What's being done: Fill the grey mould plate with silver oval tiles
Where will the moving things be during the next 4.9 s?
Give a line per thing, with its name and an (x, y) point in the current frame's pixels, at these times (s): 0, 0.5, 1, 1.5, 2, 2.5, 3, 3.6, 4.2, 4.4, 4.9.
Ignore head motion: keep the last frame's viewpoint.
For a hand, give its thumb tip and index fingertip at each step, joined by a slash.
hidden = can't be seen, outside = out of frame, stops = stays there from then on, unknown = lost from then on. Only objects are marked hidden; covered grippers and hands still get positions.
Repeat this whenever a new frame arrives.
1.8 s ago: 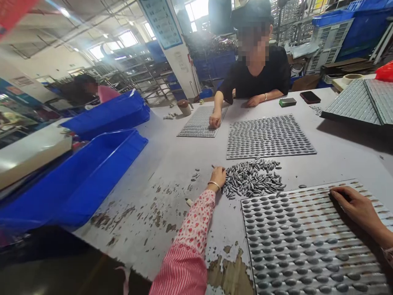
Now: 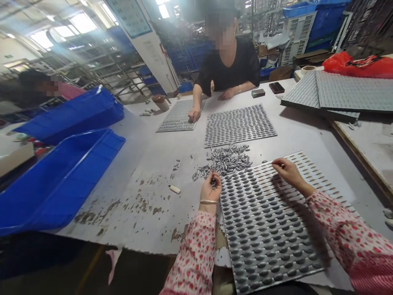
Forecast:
handful of silver oval tiles: (214, 182) (213, 203) (222, 209) (254, 219) (256, 219) (259, 219) (258, 220) (261, 223) (266, 223) stops
silver oval tile: hidden hidden hidden hidden hidden hidden hidden hidden (271, 209) (276, 201) (280, 195)
left hand: (212, 172)/(212, 171) (211, 195)/(212, 192) (222, 199)/(223, 196) (254, 208)/(256, 206) (257, 208)/(257, 207) (261, 205)/(261, 206) (259, 206)/(261, 206) (263, 209)/(262, 207) (270, 208)/(268, 209) (270, 209)/(271, 209) (268, 212)/(268, 213)
right hand: (274, 166)/(272, 165) (231, 178)/(229, 177) (258, 168)/(257, 167) (280, 186)/(279, 186) (270, 192)/(268, 194) (264, 204)/(262, 200) (279, 182)/(277, 184) (279, 187)/(280, 188) (274, 206)/(272, 202) (280, 201)/(276, 202) (281, 197)/(283, 198)

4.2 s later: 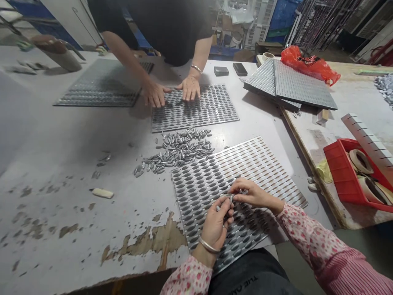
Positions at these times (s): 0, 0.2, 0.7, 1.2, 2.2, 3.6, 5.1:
handful of silver oval tiles: (227, 215) (227, 215) (226, 216) (212, 212) (169, 221) (143, 223) (149, 220)
silver oval tile: (232, 198) (237, 190) (240, 182) hidden hidden hidden hidden
left hand: (230, 199)/(229, 199) (230, 199)/(231, 198) (229, 202)/(228, 203) (210, 197)/(213, 199) (166, 206)/(169, 204) (137, 211)/(147, 208) (144, 209)/(150, 206)
right hand: (235, 195)/(232, 191) (240, 190)/(237, 190) (241, 184)/(243, 184) (218, 188)/(218, 185) (181, 167)/(182, 166) (176, 151)/(175, 149) (187, 139)/(184, 134)

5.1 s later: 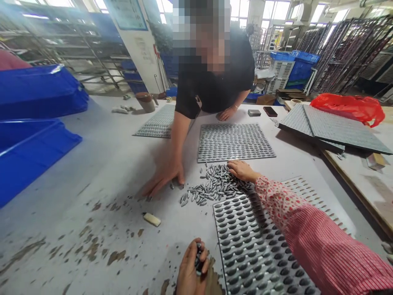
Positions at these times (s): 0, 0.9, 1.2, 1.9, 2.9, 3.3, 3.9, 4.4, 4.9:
handful of silver oval tiles: (199, 259) (289, 279) (291, 279) (288, 269) (288, 267) (285, 264) (281, 264) (283, 264) (284, 258)
silver oval tile: hidden (300, 246) (295, 222) (277, 217) hidden hidden hidden hidden hidden
left hand: (194, 244)/(200, 241) (286, 258)/(288, 256) (288, 261)/(290, 260) (286, 246)/(281, 251) (290, 248)/(285, 244) (283, 246)/(280, 241) (278, 245)/(279, 239) stops
right hand: (230, 170)/(228, 165) (306, 249)/(296, 247) (299, 224)/(294, 220) (278, 219)/(280, 220) (285, 213)/(287, 214) (284, 214)/(287, 215) (277, 213)/(277, 214) (277, 218)/(278, 218) (287, 207)/(282, 207)

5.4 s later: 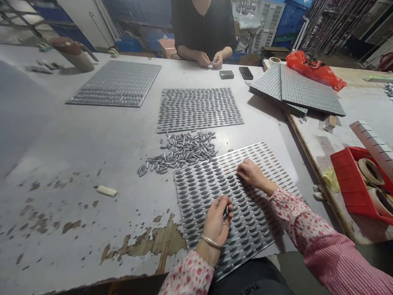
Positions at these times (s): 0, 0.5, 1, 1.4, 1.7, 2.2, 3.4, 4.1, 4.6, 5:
handful of silver oval tiles: (226, 212) (225, 212) (222, 208) (224, 211) (223, 210) (226, 210) (227, 210) (226, 209) (223, 202) (224, 207)
left hand: (229, 196)/(227, 199) (224, 192)/(228, 195) (223, 197)/(225, 193) (222, 198)/(225, 196) (220, 195)/(222, 194) (227, 194)/(229, 191) (228, 197)/(228, 193) (226, 194)/(225, 193) (222, 191)/(224, 186) (225, 196)/(225, 190)
right hand: (238, 173)/(238, 174) (227, 203)/(227, 200) (230, 171)/(232, 174) (230, 172)/(234, 173) (222, 189)/(224, 188) (228, 197)/(228, 194) (236, 169)/(237, 169) (237, 169)/(239, 169) (232, 166)/(229, 167) (225, 169)/(227, 170)

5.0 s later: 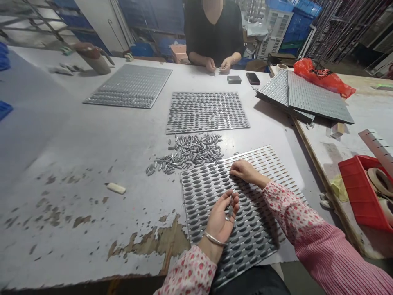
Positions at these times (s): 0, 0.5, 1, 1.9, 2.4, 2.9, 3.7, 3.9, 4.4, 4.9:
handful of silver oval tiles: (229, 210) (228, 207) (226, 206) (227, 203) (229, 204) (229, 201) (228, 204) (229, 203) (226, 203) (224, 199)
silver oval tile: hidden hidden hidden (234, 180) (237, 166) (237, 170) hidden hidden hidden hidden
left hand: (231, 199)/(230, 192) (228, 194)/(228, 185) (225, 195)/(228, 192) (225, 191)/(229, 187) (227, 193)/(230, 192) (229, 191)/(228, 190) (229, 189)/(232, 186) (231, 189)/(231, 187) (224, 186)/(227, 183) (224, 192)/(226, 187)
right hand: (231, 172)/(232, 173) (229, 193)/(228, 192) (235, 167)/(233, 167) (234, 184)/(232, 182) (237, 164)/(241, 169) (236, 171)/(240, 173) (240, 166)/(239, 167) (240, 166)/(239, 167) (228, 192)/(227, 187) (233, 165)/(233, 166)

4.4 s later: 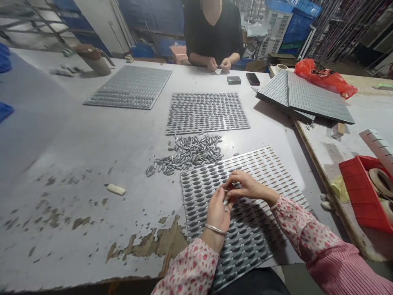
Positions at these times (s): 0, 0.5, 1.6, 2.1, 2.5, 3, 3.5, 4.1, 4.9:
handful of silver oval tiles: (226, 204) (224, 201) (225, 198) (225, 199) (223, 197) (222, 194) (218, 189) hidden hidden
left hand: (224, 188)/(227, 184) (224, 193)/(226, 189) (223, 194)/(226, 189) (223, 192)/(226, 188) (220, 189)/(223, 184) (219, 192)/(221, 188) (217, 182)/(223, 177) (215, 163)/(217, 163) (211, 156)/(211, 155)
right hand: (228, 194)/(227, 188) (234, 165)/(233, 167) (239, 164)/(238, 164) (238, 164)/(239, 164) (225, 192)/(225, 190) (228, 163)/(228, 163) (219, 189)/(219, 186) (231, 155)/(228, 154) (228, 152)/(228, 152)

